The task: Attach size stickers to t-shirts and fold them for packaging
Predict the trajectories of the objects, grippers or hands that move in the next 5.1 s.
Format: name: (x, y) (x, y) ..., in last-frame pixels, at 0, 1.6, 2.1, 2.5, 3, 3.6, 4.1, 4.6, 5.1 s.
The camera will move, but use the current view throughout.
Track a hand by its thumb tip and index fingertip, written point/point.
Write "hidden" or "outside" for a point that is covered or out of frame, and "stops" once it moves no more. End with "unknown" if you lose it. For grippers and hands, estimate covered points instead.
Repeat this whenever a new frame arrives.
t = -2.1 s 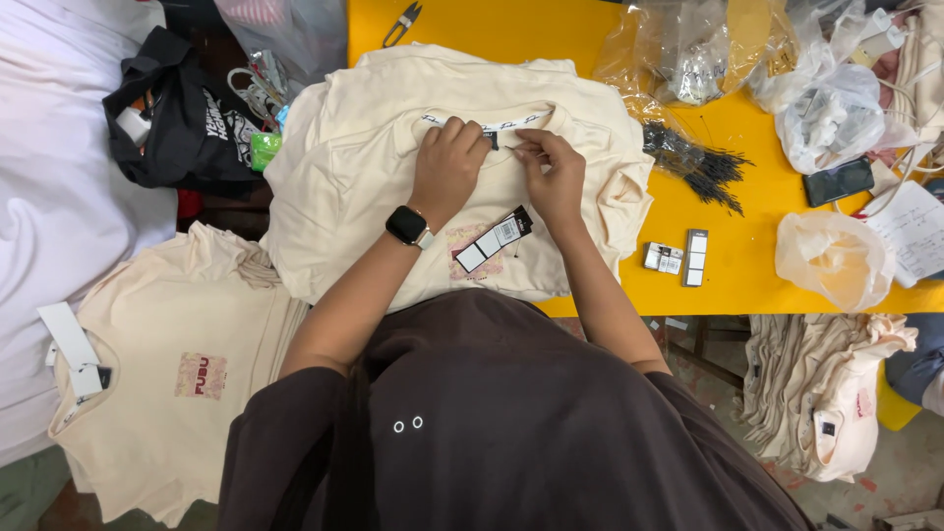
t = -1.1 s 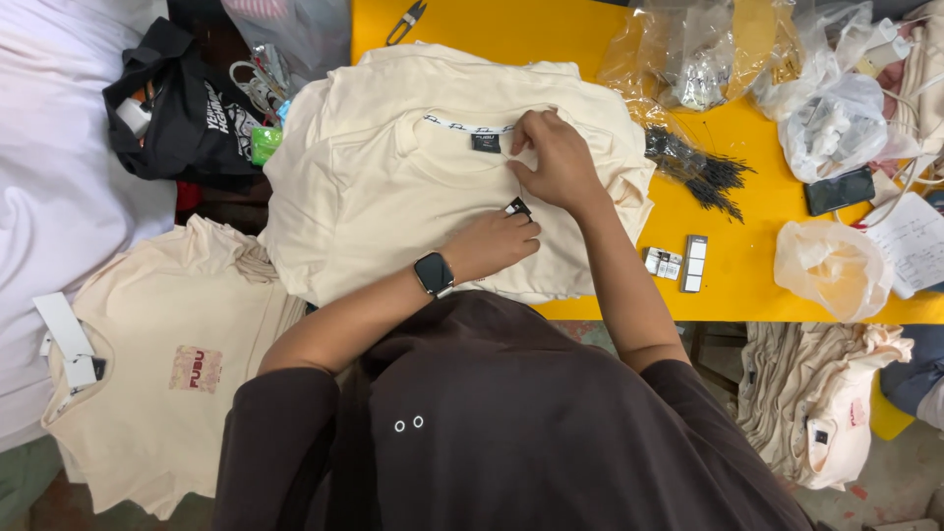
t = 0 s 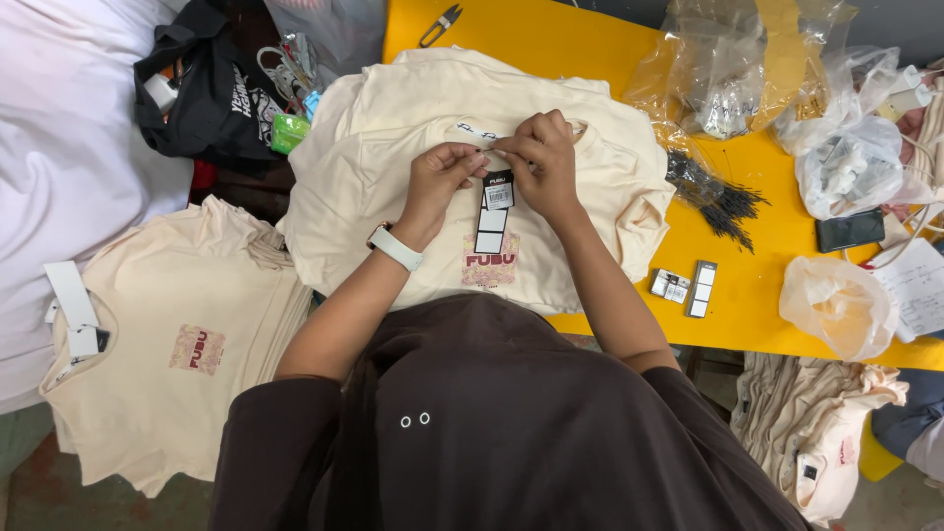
cream FUBU t-shirt: (475, 209) (485, 197) (463, 280) (257, 458) (403, 424) (191, 515) (351, 464) (212, 408) (130, 334)
black and white hang tag: (494, 211) (493, 223) (408, 232) (337, 497) hidden hidden hidden hidden hidden
left hand: (481, 159)/(481, 154) (348, 282)/(336, 288) (195, 485)/(172, 483) outside outside outside outside outside (146, 518)/(140, 514)

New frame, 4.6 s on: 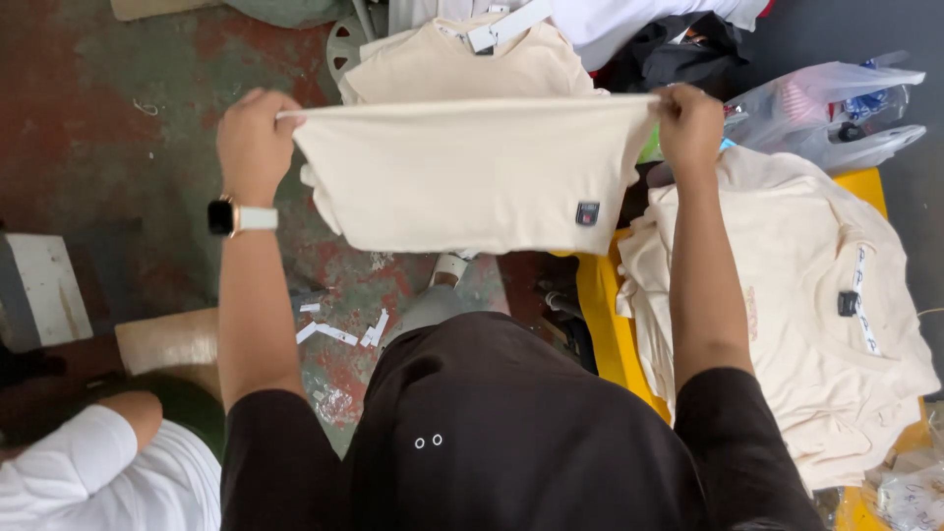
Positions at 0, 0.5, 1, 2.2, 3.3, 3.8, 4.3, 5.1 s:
cream FUBU t-shirt: (472, 174) (489, 87) (486, 102) stops
black and white hang tag: hidden hidden outside outside (725, 501) (738, 490) (736, 493) (719, 478)
left hand: (292, 116)/(295, 120) (353, 153)/(358, 148) (464, 219)/(469, 207) outside/(736, 508) outside (821, 528)/(826, 527) outside (807, 523)/(815, 520)
right hand: (666, 110)/(661, 95) (638, 134)/(635, 129) (550, 274)/(554, 267) (724, 526)/outside outside outside outside outside

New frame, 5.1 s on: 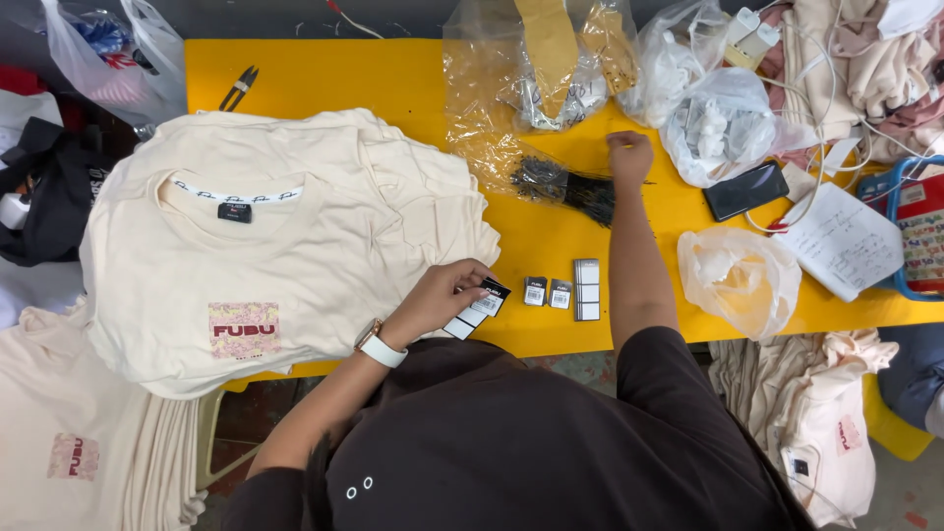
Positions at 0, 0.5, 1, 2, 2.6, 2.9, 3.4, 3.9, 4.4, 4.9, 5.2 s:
black and white hang tag: (476, 310) (481, 325) (484, 321) (485, 330) (479, 301) (461, 290) (389, 311) (292, 282) (249, 297) (252, 288) (252, 288)
black string tag fastener: hidden hidden hidden (664, 204) (688, 144) (505, 246) (395, 282) (290, 277) (276, 225) (258, 206) (247, 202)
left hand: (487, 292)/(492, 274) (488, 316)/(491, 302) (491, 315)/(498, 300) (488, 325)/(498, 313) (484, 283)/(491, 259) (452, 269)/(456, 247) (382, 294)/(383, 275) (264, 294)/(272, 283) (232, 270)/(235, 261) (229, 203)/(230, 195) (231, 200)/(234, 199)
right hand: (612, 137)/(611, 137) (658, 155)/(681, 150) (630, 180)/(627, 182) (674, 183)/(679, 184) (690, 141)/(699, 126) (508, 242)/(509, 242) (400, 284)/(398, 287) (305, 276)/(299, 262) (298, 195)/(306, 188) (265, 204)/(262, 183) (250, 201)/(243, 179)

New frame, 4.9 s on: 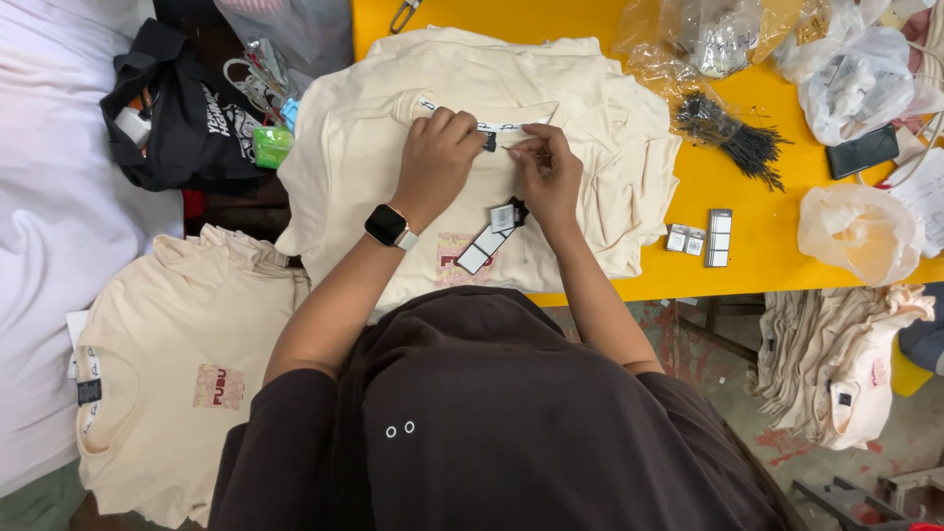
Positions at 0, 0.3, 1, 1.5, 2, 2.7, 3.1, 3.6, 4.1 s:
black and white hang tag: (491, 237) (491, 237) (508, 214) (506, 200) (501, 199) (500, 191) (486, 195) (478, 198) (479, 205)
black string tag fastener: (509, 152) (498, 148) (510, 158) (506, 149) (503, 148) (491, 152) (469, 140) (454, 143) (459, 156)
left hand: (477, 148)/(483, 139) (479, 144)/(482, 144) (555, 233)/(553, 242) (561, 211)/(564, 214) (553, 209)/(550, 219) (543, 207)/(547, 213) (471, 159)/(468, 147) (439, 148)/(451, 138) (454, 160)/(455, 156)
right hand: (514, 151)/(523, 129) (496, 147)/(504, 123) (513, 162)/(514, 147) (497, 152)/(510, 127) (509, 150)/(504, 119) (464, 151)/(477, 119) (467, 128)/(466, 123) (467, 137)/(464, 143) (464, 144)/(459, 156)

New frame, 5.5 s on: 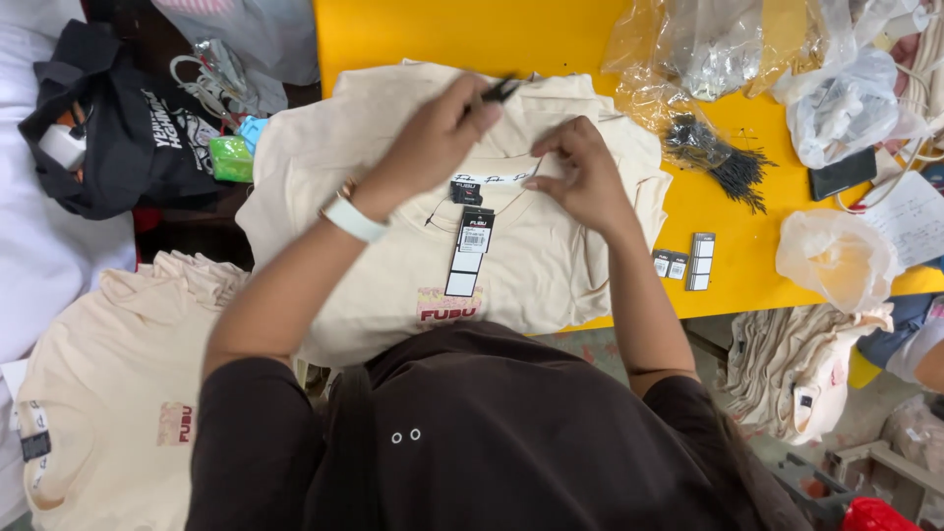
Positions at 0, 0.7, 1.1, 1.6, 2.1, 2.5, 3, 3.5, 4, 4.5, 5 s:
black thread snips: (497, 91) (520, 139) (500, 131) (513, 176) (520, 173) (502, 154) (502, 159) (531, 151) (515, 130) (515, 155) (517, 174)
left hand: (500, 110)/(489, 109) (523, 161)/(515, 144) (520, 149)/(504, 134) (510, 181)/(495, 170) (522, 175)/(503, 172) (513, 164)/(488, 155) (509, 172)/(485, 157) (525, 159)/(517, 154) (520, 148)/(509, 145) (520, 163)/(501, 144) (515, 178)/(502, 172)
right hand: (522, 184)/(537, 159) (522, 187)/(538, 160) (527, 185)/(545, 164) (539, 165)/(537, 170) (537, 162)/(539, 168) (565, 178)/(559, 183) (535, 171)/(546, 165) (529, 183)/(560, 163) (529, 183)/(558, 167) (528, 167)/(534, 164) (532, 156)/(535, 159)

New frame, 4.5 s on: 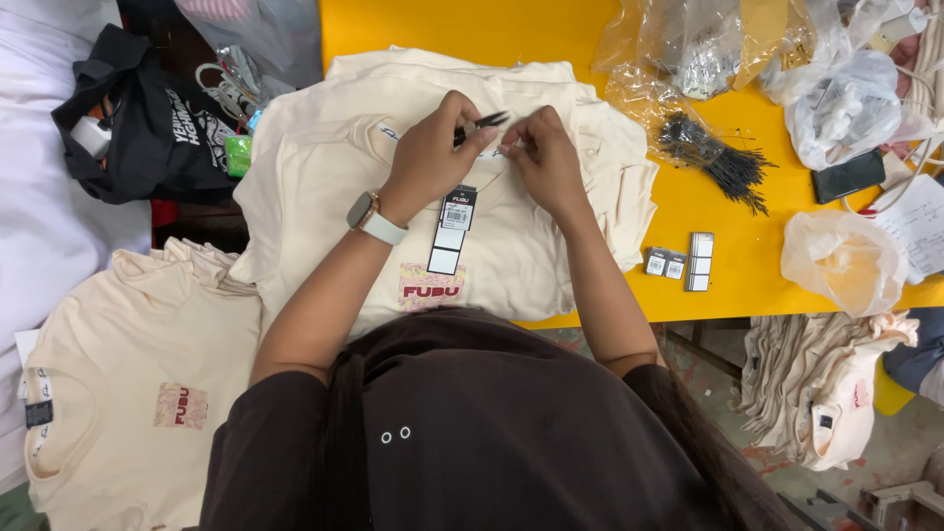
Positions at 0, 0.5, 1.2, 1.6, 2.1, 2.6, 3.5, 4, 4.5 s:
black thread snips: (484, 124) (488, 145) (496, 145) (494, 146) (432, 133) (433, 162) (440, 147) (451, 151) hidden
left hand: (491, 133)/(474, 117) (488, 150)/(476, 145) (492, 152)/(481, 144) (489, 150)/(479, 142) (451, 168)/(424, 134) (428, 176)/(421, 155) (438, 150)/(437, 136) (445, 133)/(437, 152) unknown
right hand: (504, 144)/(511, 142) (510, 137)/(513, 139) (514, 129)/(516, 134) (516, 129)/(517, 134) (467, 169)/(464, 159) (469, 158)/(466, 164) (478, 157)/(474, 159) (471, 154)/(466, 149) (522, 162)/(524, 158)

